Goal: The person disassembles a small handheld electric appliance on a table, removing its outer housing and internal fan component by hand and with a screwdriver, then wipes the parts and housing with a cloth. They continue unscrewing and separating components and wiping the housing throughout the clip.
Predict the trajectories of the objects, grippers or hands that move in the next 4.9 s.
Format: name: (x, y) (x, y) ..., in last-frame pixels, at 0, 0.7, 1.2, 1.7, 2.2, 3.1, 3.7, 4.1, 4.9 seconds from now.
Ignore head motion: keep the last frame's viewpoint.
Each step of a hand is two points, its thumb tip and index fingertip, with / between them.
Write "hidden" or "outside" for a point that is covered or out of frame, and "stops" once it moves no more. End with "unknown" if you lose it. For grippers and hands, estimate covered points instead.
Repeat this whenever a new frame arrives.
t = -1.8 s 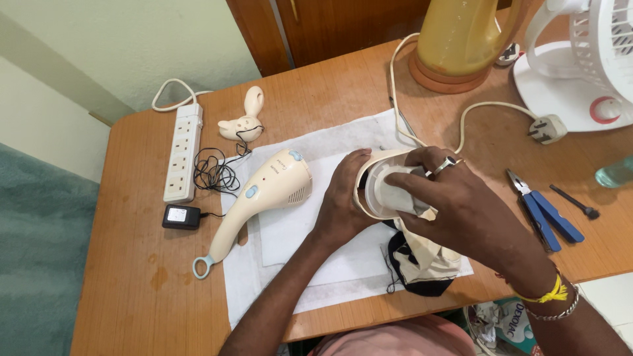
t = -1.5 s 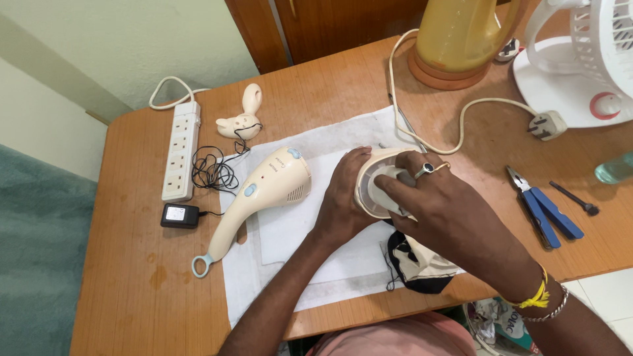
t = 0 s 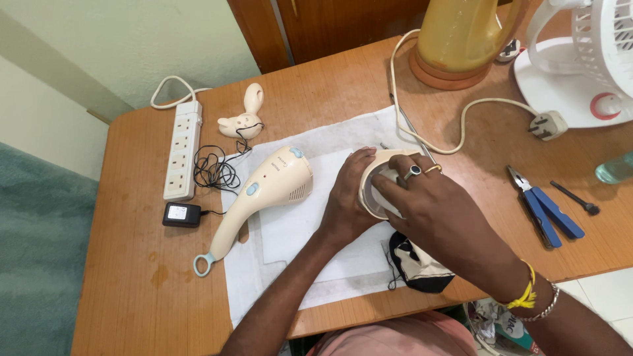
cream dust cup housing: (386, 176) (383, 177) (380, 177) (383, 180) (380, 179) (383, 190) (388, 196) (388, 191) (390, 169)
white filter with translucent rim: (380, 190) (378, 189) (376, 189) (389, 181) (380, 177) (384, 187) (389, 193) (388, 189) (364, 169)
left hand: (395, 209)/(373, 156) (393, 209)/(371, 156) (392, 208)/(369, 155) (382, 212)/(374, 145) (393, 214)/(364, 142) (387, 218)/(370, 152) (390, 221)/(377, 161) (384, 215)/(368, 159) (389, 221)/(346, 137)
right hand: (387, 215)/(375, 179) (389, 214)/(379, 183) (381, 214)/(370, 177) (417, 212)/(381, 156) (395, 193)/(394, 160) (396, 208)/(386, 169) (404, 215)/(388, 181) (415, 218)/(409, 159) (397, 182)/(410, 133)

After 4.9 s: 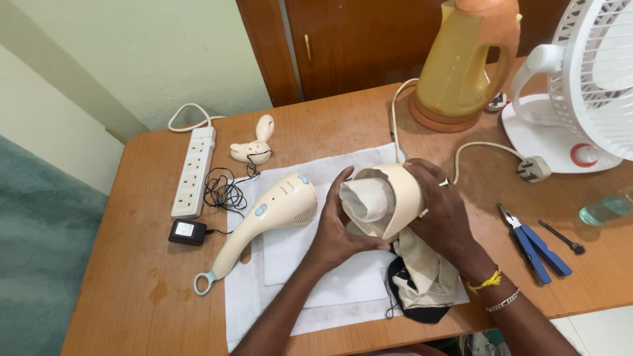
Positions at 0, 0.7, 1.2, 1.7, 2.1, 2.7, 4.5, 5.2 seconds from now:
cream vacuum motor body with handle: (278, 206) (278, 206) (276, 198) (258, 226) (268, 223) (213, 248) hidden (234, 249)
cream dust cup housing: (390, 201) (406, 170) (397, 184) (360, 203) (378, 161) (336, 182) (345, 180) (345, 180)
white filter with translucent rim: (366, 199) (380, 166) (361, 184) (315, 213) (344, 151) (312, 176) hidden (308, 177)
left hand: (388, 249)/(350, 169) (327, 232)/(290, 149) (285, 240)/(266, 176) (272, 272)/(263, 189) (271, 274)/(272, 191) (225, 292)/(228, 202) (313, 267)/(310, 202) (212, 294)/(219, 211)
right hand: (396, 214)/(408, 169) (404, 209)/(408, 146) (398, 218)/(398, 155) (373, 236)/(363, 168) (374, 197)/(384, 143) (333, 201)/(332, 170) outside unknown

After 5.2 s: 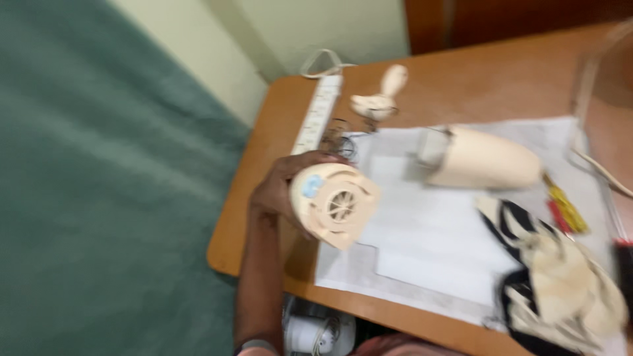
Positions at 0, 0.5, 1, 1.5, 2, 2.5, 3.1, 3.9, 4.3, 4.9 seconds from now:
cream vacuum motor body with handle: (332, 204) (295, 206) (334, 185) (391, 196) (394, 197) (379, 208) stops
cream dust cup housing: (485, 160) (485, 160) (485, 160) (459, 149) (482, 154) (448, 152) (415, 127) (410, 129) (410, 130) (398, 117)
white filter with translucent rim: (433, 147) (433, 147) (433, 147) (435, 139) (487, 149) (458, 157) (418, 149) (458, 142) (477, 127) (418, 136)
left hand: (309, 235)/(330, 164) (282, 243)/(304, 167) (342, 233)/(349, 151) (392, 232)/(406, 163) (396, 235)/(406, 158) (402, 118)/(444, 122) (388, 113)/(422, 110) (373, 108)/(409, 103) (375, 110)/(407, 104) (368, 111)/(416, 101)

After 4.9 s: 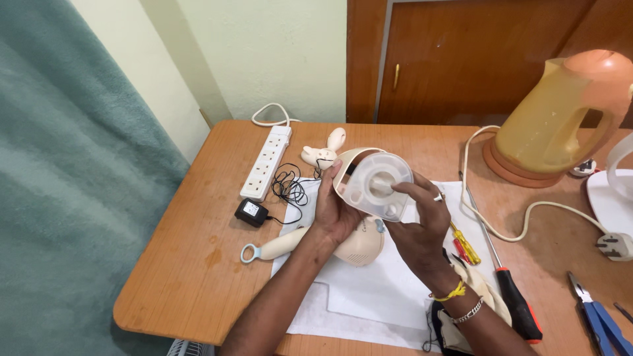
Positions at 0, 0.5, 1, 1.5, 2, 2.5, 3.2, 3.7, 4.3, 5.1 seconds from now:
white filter with translucent rim: (380, 185) (374, 187) (372, 187) (370, 183) (370, 183) (367, 184) (364, 181) (366, 182) (369, 183) (364, 192)
left hand: (336, 161)/(371, 159) (337, 163)/(369, 160) (338, 165)/(367, 163) (335, 165)/(362, 160) (336, 166)/(362, 162) (334, 167)/(361, 163) (328, 166)/(359, 160) (328, 165)/(360, 160) (334, 167)/(360, 163) (332, 173)/(362, 172)
right hand: (375, 210)/(393, 183) (385, 200)/(388, 177) (382, 207)/(376, 197) (371, 200)/(372, 192) (367, 200)/(369, 192) (366, 199)/(368, 193) (372, 200)/(367, 191) (370, 201)/(368, 195) (372, 202)/(366, 190) (363, 205)/(365, 202)

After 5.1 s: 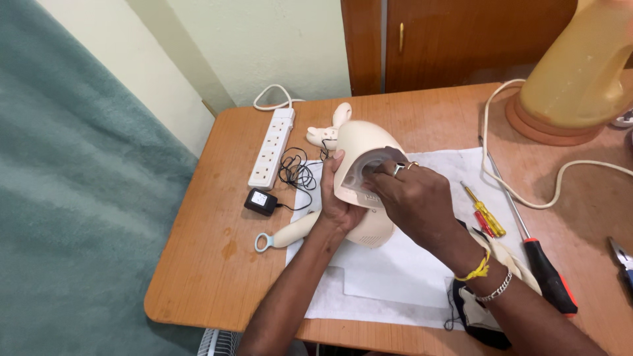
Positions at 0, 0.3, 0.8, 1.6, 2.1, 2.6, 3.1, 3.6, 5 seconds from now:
cream vacuum motor body with handle: (362, 229) (362, 229) (362, 229) (367, 219) (365, 221) (341, 221) (330, 217) (326, 198) (379, 230)
cream dust cup housing: (368, 154) (365, 152) (408, 184) (421, 164) (432, 161) stops
white filter with translucent rim: (368, 172) (368, 162) (411, 182) (411, 161) stops
cream and black cloth: (491, 297) (491, 297) (491, 297) (491, 297) (501, 275) (435, 216) (381, 198) (473, 235) (507, 251)
left hand: (336, 153)/(369, 148) (332, 146)/(367, 138) (385, 132)/(424, 151) (366, 259)/(372, 185) (359, 255)/(360, 194) (338, 263)/(344, 187) (327, 258)/(326, 180) (336, 229)/(293, 178) (393, 264)/(370, 222)
right hand: (370, 185)/(372, 181) (380, 193)/(372, 179) (420, 208)/(411, 141) (439, 181)/(417, 134) (486, 251)/(482, 240) (455, 207)/(451, 185) (389, 242)/(375, 213) (468, 242)/(467, 232) (504, 203)/(498, 198)

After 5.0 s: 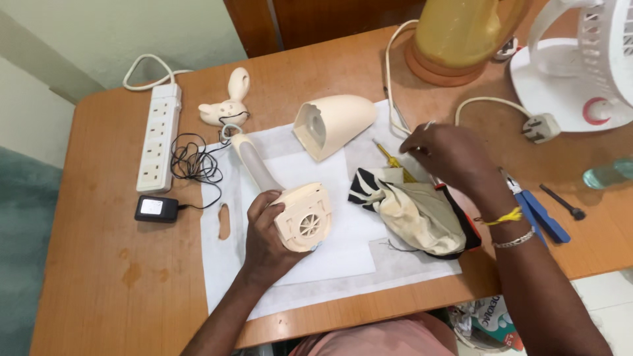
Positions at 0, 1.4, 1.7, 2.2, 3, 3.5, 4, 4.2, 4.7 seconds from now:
cream vacuum motor body with handle: (293, 210) (299, 211) (299, 211) (303, 214) (306, 214) (310, 209) (317, 209) stops
yellow tester screwdriver: (394, 162) (372, 225) (370, 227) (363, 229) (358, 183) (358, 262) (352, 273) (324, 289) (395, 225)
left hand: (316, 238)/(279, 206) (317, 237)/(297, 208) (318, 238)/(297, 207) (329, 258)/(300, 209) (328, 251)/(305, 210) (325, 250)/(307, 196) (328, 238)/(313, 193) (327, 240)/(316, 192) (325, 237)/(314, 188)
right hand: (409, 154)/(403, 149) (350, 225)/(359, 214) (348, 227)/(358, 217) (341, 229)/(348, 217) (338, 195)/(342, 191) (341, 259)/(345, 257) (342, 260)/(335, 254) (329, 277)/(319, 258) (370, 230)/(360, 219)

